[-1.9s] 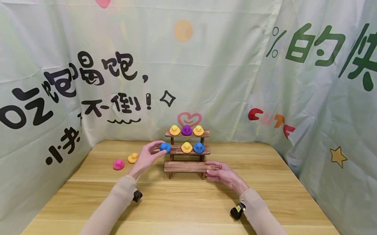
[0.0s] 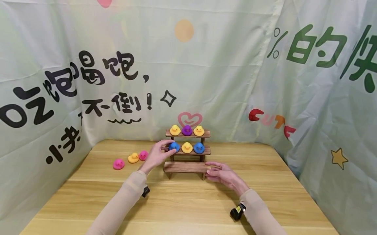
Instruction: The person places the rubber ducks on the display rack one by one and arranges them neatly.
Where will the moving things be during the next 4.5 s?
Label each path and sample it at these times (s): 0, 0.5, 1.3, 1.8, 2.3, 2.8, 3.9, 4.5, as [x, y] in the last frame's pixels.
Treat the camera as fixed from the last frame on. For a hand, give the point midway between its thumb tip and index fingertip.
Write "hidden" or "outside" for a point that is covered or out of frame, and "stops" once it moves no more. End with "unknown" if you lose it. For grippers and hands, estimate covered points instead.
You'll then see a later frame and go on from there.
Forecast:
left hand: [178, 146] [176, 146] [159, 146] [150, 150] [147, 155] [147, 156] [149, 153] [156, 157]

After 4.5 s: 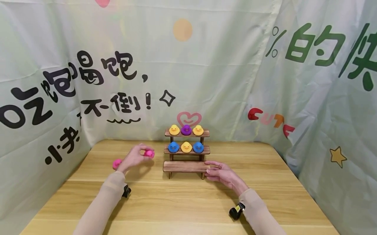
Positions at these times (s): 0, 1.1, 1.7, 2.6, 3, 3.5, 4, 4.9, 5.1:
pink rubber duck: [149, 153] [162, 161] [171, 165] [179, 165] [183, 166] [189, 165] [193, 165] [198, 164] [198, 164]
left hand: [155, 156] [168, 161] [177, 167] [186, 166] [190, 167] [195, 166] [200, 166] [204, 166] [204, 165]

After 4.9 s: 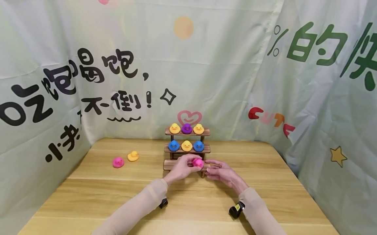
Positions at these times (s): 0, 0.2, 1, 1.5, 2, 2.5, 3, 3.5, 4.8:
left hand: [204, 164] [205, 164] [205, 164] [204, 165] [199, 164] [190, 165] [180, 164] [164, 158] [137, 150]

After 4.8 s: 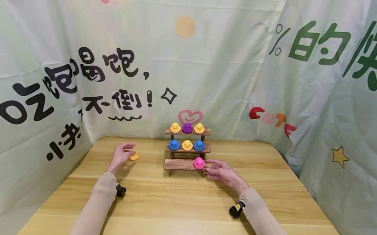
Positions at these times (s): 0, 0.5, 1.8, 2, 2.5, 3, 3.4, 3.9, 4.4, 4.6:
yellow rubber duck: [134, 155] [135, 155] [139, 158] [139, 158] [143, 156] [150, 157] [154, 157] [160, 158] [166, 160] [168, 160]
left hand: [138, 149] [140, 152] [144, 160] [144, 160] [148, 156] [154, 158] [159, 157] [165, 159] [170, 161] [172, 161]

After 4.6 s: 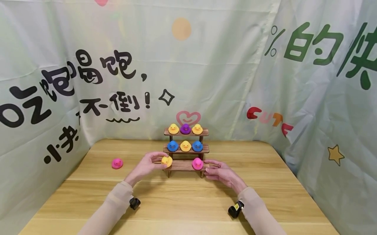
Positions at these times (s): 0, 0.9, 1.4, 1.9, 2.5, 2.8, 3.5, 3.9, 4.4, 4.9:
yellow rubber duck: [167, 161] [176, 164] [180, 163] [183, 164] stops
left hand: [171, 162] [182, 165] [185, 164] [189, 165] [190, 165] [190, 164] [191, 165] [186, 165] [179, 164] [168, 163]

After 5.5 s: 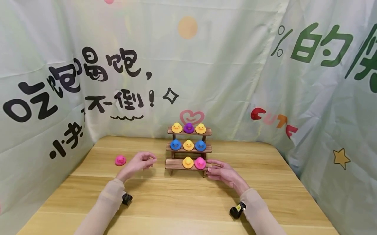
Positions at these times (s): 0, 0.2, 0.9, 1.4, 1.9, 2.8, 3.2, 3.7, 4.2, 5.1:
pink rubber duck: [120, 161] [120, 161] [120, 161] [120, 161] [120, 161] [120, 160] [121, 160] [123, 158] [127, 156] [137, 156]
left hand: [159, 161] [155, 162] [137, 157] [127, 154] [123, 156] [125, 160] [126, 161] [128, 159] [131, 156] [141, 157]

